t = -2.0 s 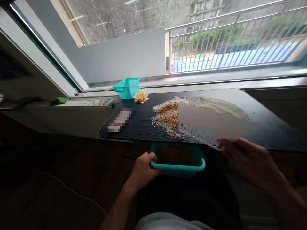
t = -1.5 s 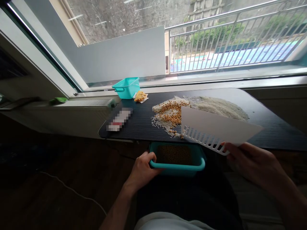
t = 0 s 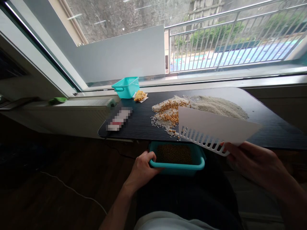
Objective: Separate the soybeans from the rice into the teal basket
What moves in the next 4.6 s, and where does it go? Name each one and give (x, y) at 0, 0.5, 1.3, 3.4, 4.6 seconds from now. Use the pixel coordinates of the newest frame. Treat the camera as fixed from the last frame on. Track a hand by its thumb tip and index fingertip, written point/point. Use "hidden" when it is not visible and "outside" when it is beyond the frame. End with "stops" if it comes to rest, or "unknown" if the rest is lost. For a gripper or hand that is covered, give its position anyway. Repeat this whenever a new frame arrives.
teal plastic basket with soybeans: (177, 158) (177, 158) (176, 157) (176, 158) (167, 157)
white slotted plastic scraper: (212, 129) (211, 130) (213, 130) hidden (182, 134)
left hand: (159, 164)/(152, 166) (159, 165)/(153, 166) (159, 164)/(152, 165) (159, 165)/(152, 166) (150, 163)/(144, 164)

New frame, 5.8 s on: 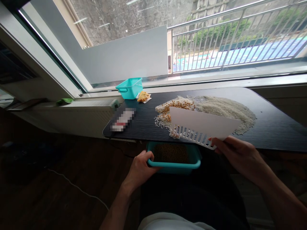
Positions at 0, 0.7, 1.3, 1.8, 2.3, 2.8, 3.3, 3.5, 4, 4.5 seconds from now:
white slotted plastic scraper: (201, 127) (205, 126) (207, 129) (211, 133) (215, 128) (210, 128) (208, 129) (204, 132) stops
right hand: (210, 139)/(211, 146) (213, 141)/(214, 147) (215, 143)/(216, 148) (219, 150)/(219, 152) (223, 145)/(221, 147) (218, 142)/(218, 147) (217, 144)/(218, 150) (216, 147)/(216, 152) stops

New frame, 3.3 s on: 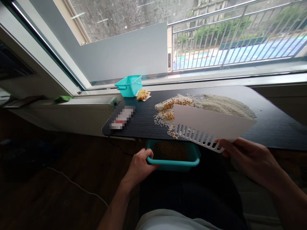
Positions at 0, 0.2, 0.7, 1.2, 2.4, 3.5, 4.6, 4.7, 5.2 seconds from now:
white slotted plastic scraper: (208, 127) (204, 130) (206, 131) (206, 132) (199, 133) (201, 127) (206, 120) (202, 120) (198, 124)
right hand: (216, 142)/(217, 148) (215, 145)/(215, 150) (216, 147)/(215, 149) (217, 146)/(215, 149) (210, 147)/(210, 152) (208, 139)/(211, 147) (211, 134)/(210, 140) (208, 134)/(208, 140) (206, 136)/(208, 144)

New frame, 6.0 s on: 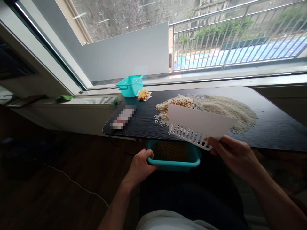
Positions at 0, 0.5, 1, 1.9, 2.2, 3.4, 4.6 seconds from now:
teal plastic basket with soybeans: (174, 155) (173, 155) (173, 155) (174, 155) (174, 155) (174, 155) (162, 154)
white slotted plastic scraper: (197, 125) (203, 123) (197, 124) (190, 126) (190, 127) (193, 129) (169, 131)
left hand: (155, 162)/(150, 162) (156, 162)/(150, 162) (155, 162)/(150, 162) (155, 163)/(151, 162) (156, 163)/(151, 163) (155, 162)/(151, 162) (145, 161)/(138, 163)
right hand: (205, 138)/(206, 146) (209, 135)/(209, 143) (205, 136)/(209, 144) (198, 136)/(204, 147) (199, 136)/(204, 146) (203, 141)/(205, 149) (182, 137)/(183, 144)

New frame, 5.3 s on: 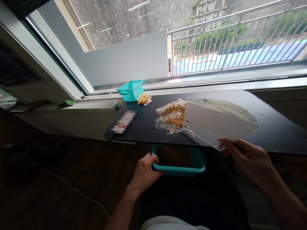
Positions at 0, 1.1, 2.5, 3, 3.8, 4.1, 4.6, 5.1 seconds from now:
white slotted plastic scraper: (215, 125) (206, 129) (191, 134) (205, 127) (197, 130) (193, 136) (207, 126) (207, 128)
right hand: (219, 139)/(218, 146) (214, 142)/(215, 149) (201, 144)/(203, 152) (213, 140)/(215, 148) (208, 142)/(210, 148) (205, 144)/(207, 150) (210, 140)/(209, 146) (209, 141)/(209, 148)

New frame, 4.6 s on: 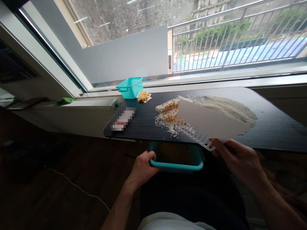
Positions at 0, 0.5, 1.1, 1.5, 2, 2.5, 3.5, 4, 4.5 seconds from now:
teal plastic basket with soybeans: (176, 157) (176, 158) (175, 158) (180, 159) (187, 162) (186, 161) (173, 156) (178, 159) (179, 158)
white slotted plastic scraper: (207, 123) (207, 126) (231, 113) (215, 113) (231, 122) (221, 133) (189, 128) (219, 116) (207, 119)
left hand: (158, 165)/(153, 165) (157, 165)/(153, 165) (158, 164)/(153, 165) (162, 164)/(156, 165) (167, 167)/(159, 167) (167, 166)/(161, 166) (156, 164)/(151, 165) (160, 166)/(155, 167) (161, 166)/(155, 167)
right hand: (211, 138)/(210, 144) (209, 139)/(209, 145) (232, 126)/(233, 134) (221, 123)/(222, 132) (239, 136)/(235, 142) (230, 150)/(226, 153) (199, 140)/(200, 147) (225, 128)/(225, 137) (216, 130)/(220, 141)

